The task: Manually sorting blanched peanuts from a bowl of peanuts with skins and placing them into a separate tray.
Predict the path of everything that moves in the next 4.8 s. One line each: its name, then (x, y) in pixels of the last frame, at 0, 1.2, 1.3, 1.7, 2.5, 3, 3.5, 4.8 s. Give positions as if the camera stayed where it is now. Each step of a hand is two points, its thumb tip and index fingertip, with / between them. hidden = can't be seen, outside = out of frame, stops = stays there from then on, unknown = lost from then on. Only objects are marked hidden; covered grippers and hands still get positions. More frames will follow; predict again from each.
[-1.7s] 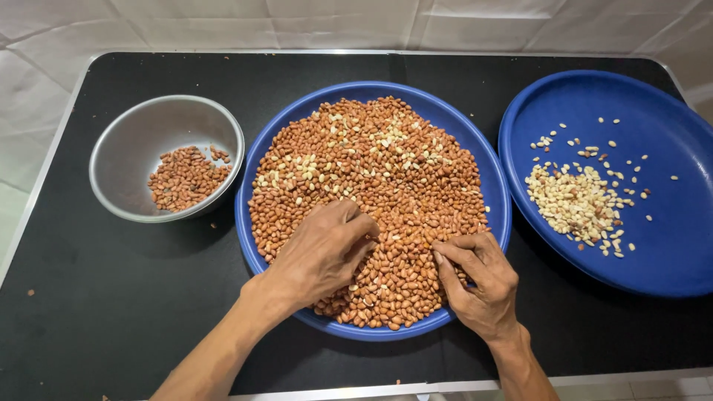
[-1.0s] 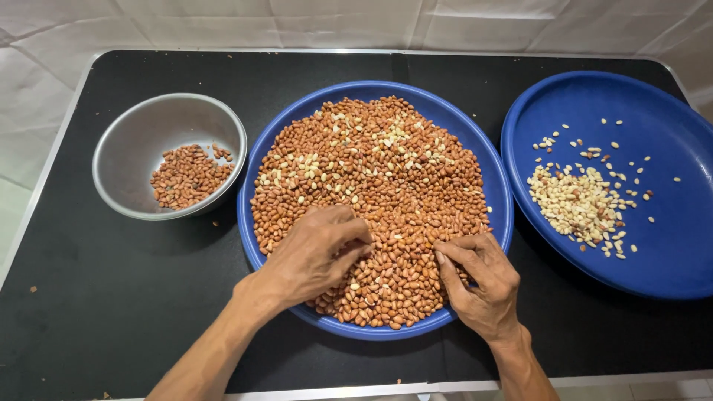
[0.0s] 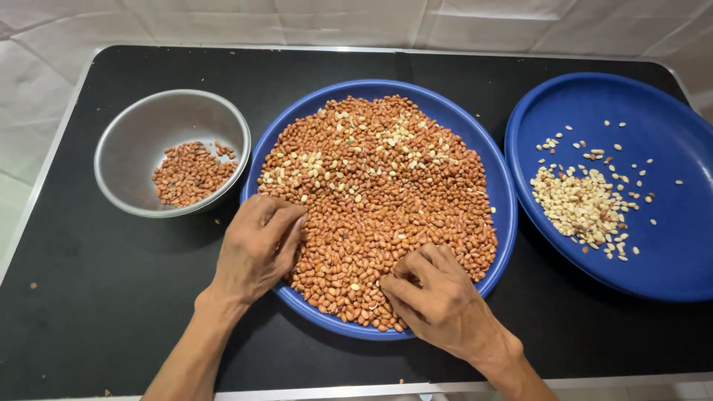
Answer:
left hand: (303, 220)/(304, 212) (300, 223)/(299, 218) (299, 223)/(299, 217) (394, 280)/(389, 281) (262, 189)/(266, 187) (266, 189)/(260, 177) (296, 210)/(294, 202) (363, 286)/(360, 295)
right hand: (389, 285)/(387, 286) (631, 184)/(627, 170) (587, 207)/(574, 186) (441, 264)/(437, 255) (401, 302)/(395, 287) (365, 305)/(372, 308) (413, 293)/(412, 289) (580, 219)/(584, 202)

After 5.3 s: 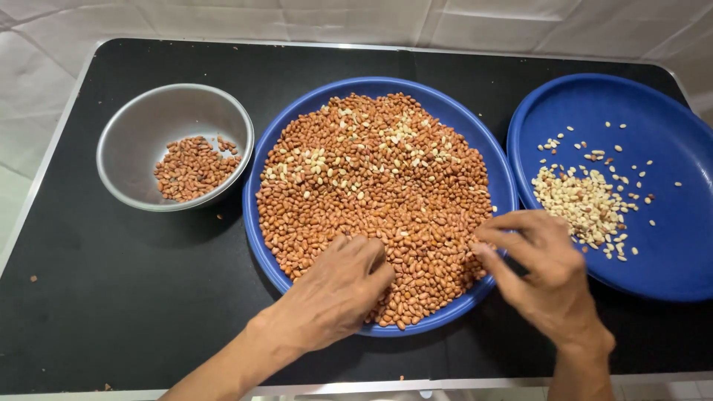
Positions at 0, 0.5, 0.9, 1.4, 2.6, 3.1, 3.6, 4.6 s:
left hand: (373, 282)/(374, 284) (273, 197)/(282, 191) (199, 153)/(210, 146) (242, 175)/(243, 165) (335, 246)/(328, 241) (397, 319)/(404, 239) (387, 258)/(395, 224) (365, 229)/(372, 214)
right hand: (478, 246)/(478, 235) (383, 282)/(380, 282) (379, 288)/(376, 287) (354, 272)/(355, 280) (493, 234)/(494, 226) (397, 305)/(412, 231) (430, 252)/(423, 211) (429, 274)/(426, 266)

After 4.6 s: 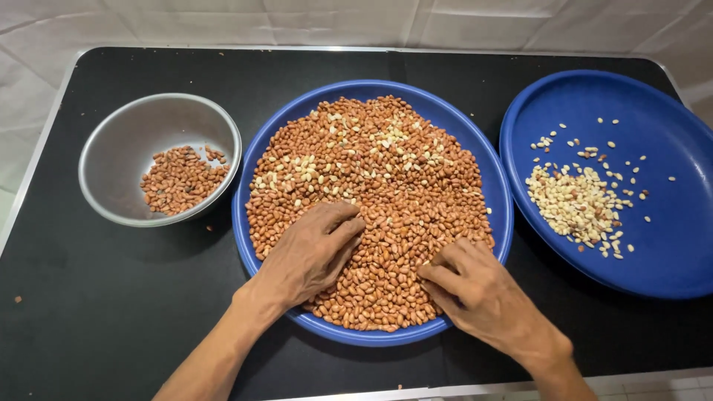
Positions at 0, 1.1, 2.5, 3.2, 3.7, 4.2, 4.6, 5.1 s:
left hand: (357, 239)/(363, 224) (349, 227)/(351, 212) (345, 231)/(345, 216) stops
right hand: (424, 283)/(421, 275) (529, 220)/(525, 219) (434, 278)/(434, 268) (424, 276)/(425, 263) (441, 265)/(433, 244) (427, 272)/(428, 272) (549, 245)/(543, 235) (459, 238)/(451, 221)

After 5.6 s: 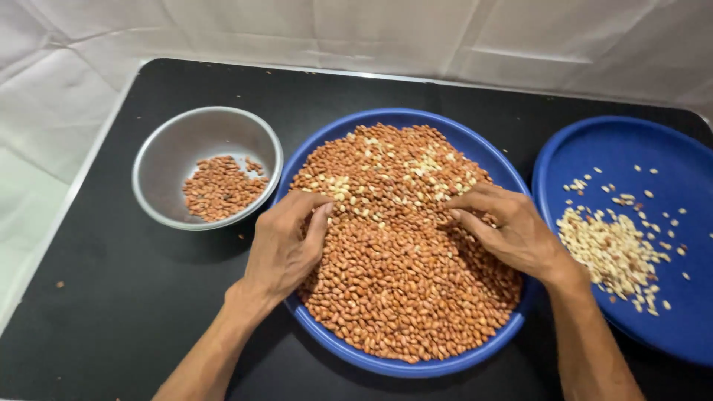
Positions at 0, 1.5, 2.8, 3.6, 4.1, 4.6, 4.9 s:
left hand: (329, 207)/(335, 206) (319, 189)/(303, 197) (398, 228)/(383, 220) (368, 221)/(362, 215) (348, 222)/(347, 219) stops
right hand: (453, 211)/(443, 207) (514, 235)/(507, 226) (498, 230)/(495, 226) (468, 273)/(469, 262) (448, 322)/(448, 313) (455, 329)/(454, 313) (451, 316)/(452, 313)

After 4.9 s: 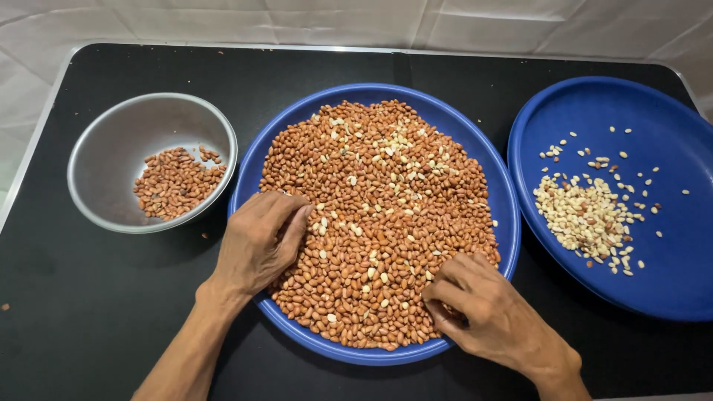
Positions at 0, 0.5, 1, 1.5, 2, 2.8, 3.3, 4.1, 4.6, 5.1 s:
left hand: (308, 212)/(307, 207) (306, 213)/(306, 209) (305, 212)/(306, 211) (328, 231)/(326, 226) (391, 303)/(391, 305) (311, 258)/(314, 252) (372, 295)/(366, 304) (332, 279)/(338, 280) (220, 193)/(215, 184) (411, 304)/(409, 300)
right hand: (427, 302)/(427, 300) (610, 214)/(615, 196) (399, 313)/(400, 306) (486, 273)/(482, 268) (555, 237)/(559, 227) (448, 270)/(449, 257) (458, 260)/(456, 254) (433, 282)/(433, 275) (428, 282)/(429, 273) (437, 281)/(440, 279)

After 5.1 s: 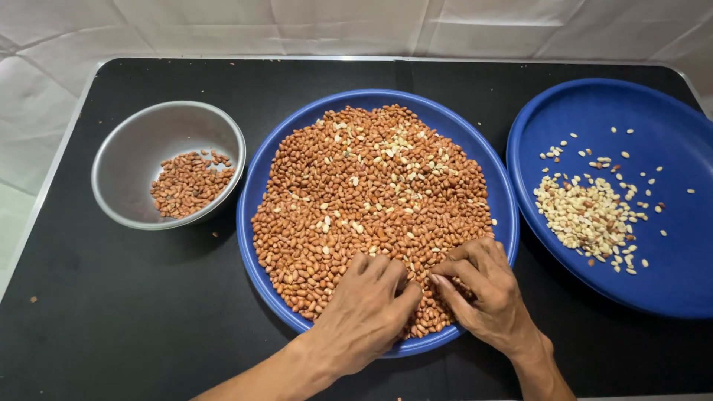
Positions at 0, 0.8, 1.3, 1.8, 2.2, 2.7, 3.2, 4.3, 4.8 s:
pale blanched peanut: (378, 298) (378, 298) (378, 298) (378, 298) (394, 294) (413, 291) (432, 287) hidden hidden
pale blanched peanut: (384, 272) (384, 272) (384, 272) (384, 272) (384, 272) (384, 272) (384, 272) hidden (423, 274)
left hand: (408, 296)/(406, 292) (285, 225)/(288, 220) (321, 251)/(323, 244) (334, 294)/(336, 289) (321, 295)/(322, 289) (345, 304)/(345, 300) (357, 296)/(359, 297) (334, 283)/(332, 279) (351, 288)/(346, 282)
right hand: (434, 275)/(437, 272) (578, 231)/(582, 235) (478, 253)/(477, 244) (393, 303)/(388, 291) (377, 297)/(378, 304) (377, 300)/(381, 300) (433, 292)/(437, 283) (384, 283)/(379, 266) (420, 281)/(424, 274)

